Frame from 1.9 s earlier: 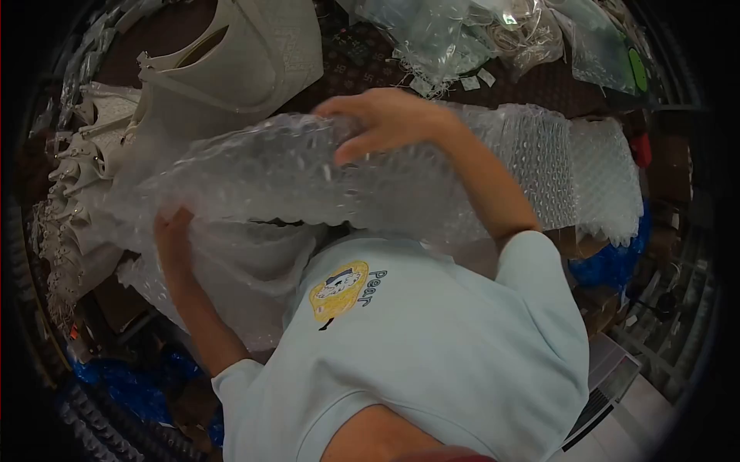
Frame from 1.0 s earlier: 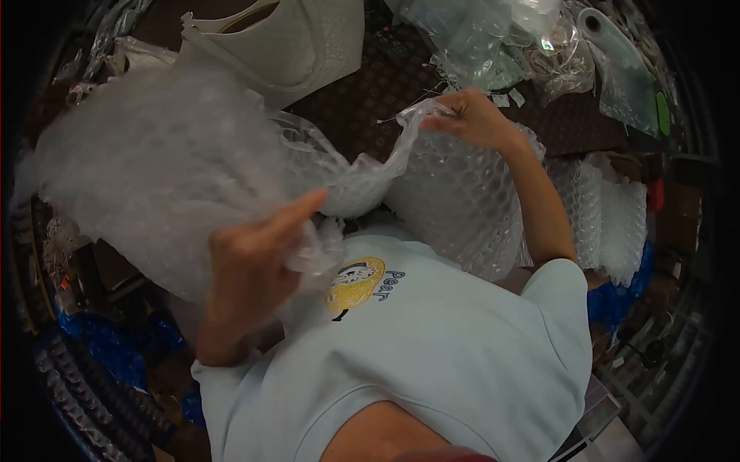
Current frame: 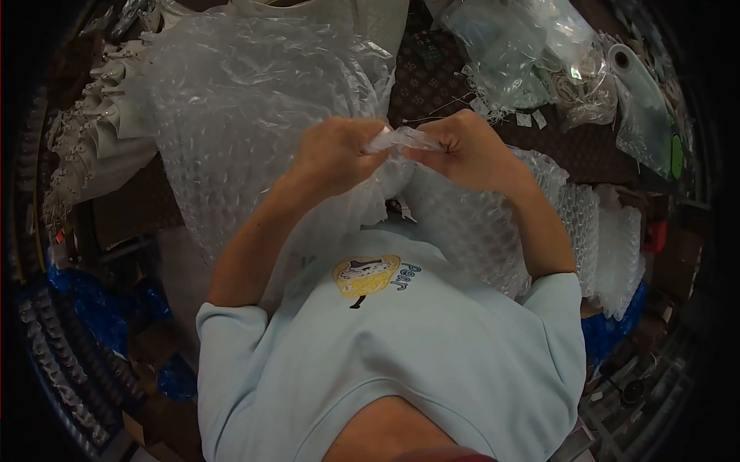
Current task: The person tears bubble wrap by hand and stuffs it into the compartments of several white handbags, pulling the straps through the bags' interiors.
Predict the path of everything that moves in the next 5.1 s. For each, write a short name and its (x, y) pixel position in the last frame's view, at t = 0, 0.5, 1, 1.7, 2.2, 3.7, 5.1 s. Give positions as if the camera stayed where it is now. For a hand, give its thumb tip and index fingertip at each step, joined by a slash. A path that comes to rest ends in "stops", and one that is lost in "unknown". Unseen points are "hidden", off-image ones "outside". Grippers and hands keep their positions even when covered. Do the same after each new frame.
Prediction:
long bubble wrap strip: (468, 219) (492, 230) (541, 171) (480, 184) (479, 157) (570, 192) (598, 217)
bunch of bubble wrap sheets: (254, 139) (235, 157) (207, 171) (230, 179) (255, 181) (316, 186) (320, 127)
left hand: (394, 155)/(381, 147) (331, 100)/(315, 106) (212, 162)/(209, 115) (200, 125)/(203, 119) (208, 191)/(185, 99) (332, 186)/(342, 155) (427, 204)/(455, 122)
right hand: (411, 157)/(421, 156) (398, 278)/(395, 270) (571, 89)/(571, 88) (494, 153)/(494, 143) (519, 104)/(527, 109) (415, 146)/(423, 132) (480, 157)/(495, 151)

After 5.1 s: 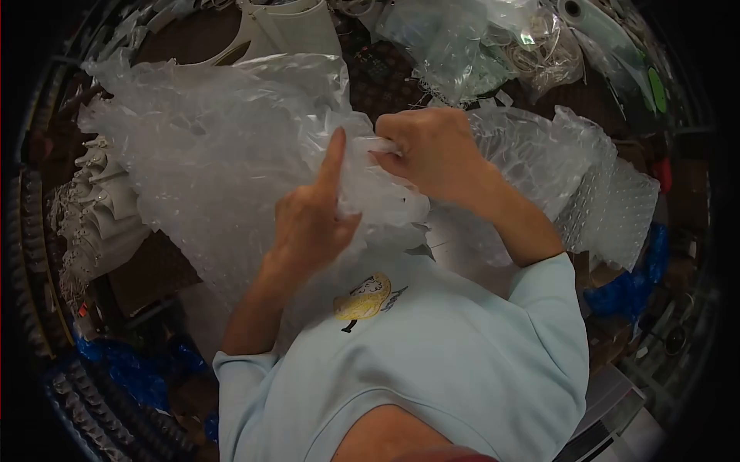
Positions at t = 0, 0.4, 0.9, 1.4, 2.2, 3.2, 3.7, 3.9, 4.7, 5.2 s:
long bubble wrap strip: (538, 167) (514, 172) (496, 191) (494, 206) (544, 156) (465, 143) (530, 164) (558, 180) (494, 178) (455, 217)
bunch of bubble wrap sheets: (231, 179) (222, 183) (219, 191) (233, 190) (230, 195) (240, 225) (286, 176) (213, 222) (217, 238) (211, 198)
left hand: (347, 215)/(343, 133) (329, 215)/(319, 142) (331, 200)/(310, 134) (321, 154)/(311, 149) (282, 206)/(274, 177) (193, 190)/(181, 158) (386, 258)/(405, 182) (296, 224)/(260, 164) (319, 241)/(278, 177) (306, 191)/(301, 113)
right hand: (379, 155)/(392, 144) (360, 148)/(365, 130) (332, 175)/(342, 170) (348, 281)/(352, 272) (455, 64)/(454, 58) (500, 95)/(511, 103) (389, 154)/(387, 138) (380, 198)/(363, 145) (283, 185)/(273, 169) (327, 175)/(303, 142)

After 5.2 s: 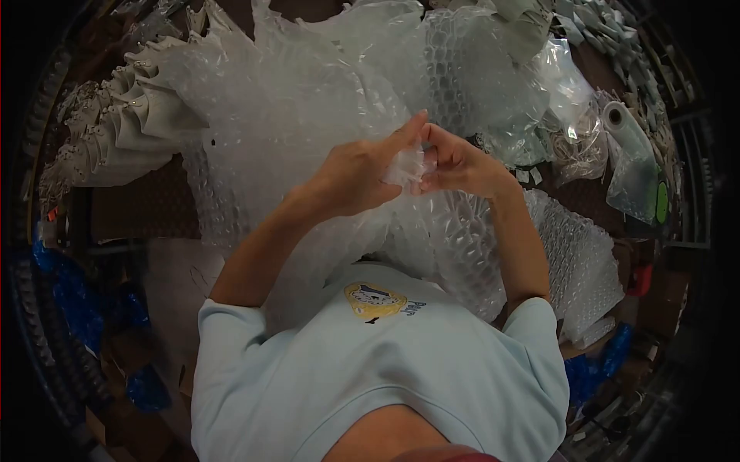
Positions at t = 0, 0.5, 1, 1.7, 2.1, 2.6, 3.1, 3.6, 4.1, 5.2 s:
long bubble wrap strip: (509, 248) (502, 238) (562, 250) (529, 206) (533, 210) (504, 218) (520, 190) (578, 269) (586, 271) (593, 220)
bunch of bubble wrap sheets: (289, 150) (294, 150) (265, 165) (299, 166) (338, 179) (295, 182) (358, 170) (513, 168) (488, 151) (439, 119)
left hand: (386, 185)/(418, 119) (393, 166)/(388, 159) (317, 122)/(305, 125) (368, 149)/(361, 90) (376, 136)/(380, 127) (288, 98)/(292, 99) (341, 119)/(363, 59) (520, 221)/(563, 185) (529, 187)/(523, 179) (594, 131)/(571, 119)
right hand: (420, 180)/(403, 142) (447, 164)/(439, 161) (469, 266)/(476, 257) (362, 123)/(371, 116) (358, 118)/(371, 119) (541, 199)/(543, 178) (588, 185)/(591, 190) (544, 223)/(546, 222) (533, 242)/(534, 246) (509, 177)/(506, 122)

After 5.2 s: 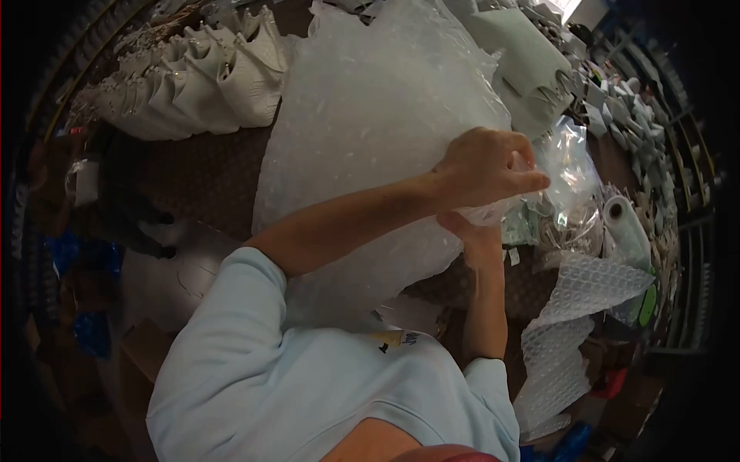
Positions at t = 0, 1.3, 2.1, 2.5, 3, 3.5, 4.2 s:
white handbag: (351, 96) (351, 96) (356, 90) (360, 101) (337, 120) (298, 104) (299, 137)
bunch of bubble wrap sheets: (376, 150) (368, 25) (369, 1) stops
left hand: (540, 183)/(521, 171) (307, 101)/(307, 91) (325, 65)/(319, 72) (339, 74)/(327, 79) (284, 105)/(284, 94) (262, 125)/(258, 114) (253, 203)/(276, 194)
right hand: (437, 219)/(458, 172) (433, 53)/(444, 62) (400, 70)/(412, 58) (409, 64)/(425, 60) (456, 68)/(465, 72) (374, 93)/(371, 94) (378, 111)/(395, 111)

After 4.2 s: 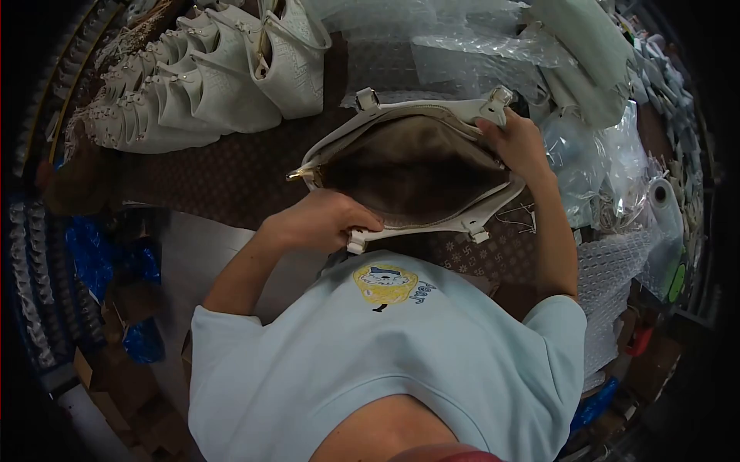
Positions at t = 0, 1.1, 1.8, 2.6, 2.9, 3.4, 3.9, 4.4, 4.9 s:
white handbag: (410, 171) (393, 126) (351, 75) (372, 141) (372, 141) (372, 141) (372, 141) (398, 177) (425, 160)
single bubble wrap sheet: hidden hidden (375, 5) (276, 30) (271, 43) (298, 2) (325, 46) (517, 20) (646, 213)
left hand: (352, 242)/(378, 229) (378, 218)/(414, 180) (345, 118)/(366, 104) outside (197, 4)/outside (148, 19)/outside (328, 31)/(334, 2) (379, 211)/(385, 188) (410, 135)/(402, 76)
right hand: (481, 120)/(494, 115) (496, 88)/(487, 72) outside (371, 116)/(343, 82) (418, 15)/(430, 6) (444, 28)/outside (390, 51)/outside (570, 35)/(582, 31) (661, 126)/(662, 111)

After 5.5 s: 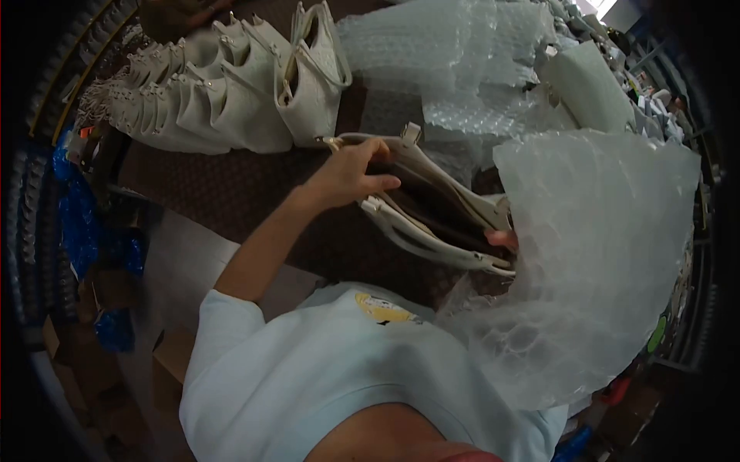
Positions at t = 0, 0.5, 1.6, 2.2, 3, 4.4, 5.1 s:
white handbag: (430, 206) (414, 211) (407, 229) (419, 236) (406, 233) (400, 204) (402, 221)
single bubble wrap sheet: (584, 260) (524, 238) (428, 239) (450, 256) (443, 256) (444, 207) (423, 217)
left hand: (398, 183)/(383, 165) (414, 235)/(410, 207) (370, 236)/(393, 210) (374, 232)/(373, 222) (370, 222)/(382, 216) (381, 187)/(384, 177) (362, 203)/(386, 183)
right hand: (480, 233)/(468, 211) (475, 239)/(459, 221) (411, 243)/(416, 230) (415, 260)/(417, 248) (413, 253)/(414, 240) (410, 236)/(426, 249) (427, 239)/(430, 225)

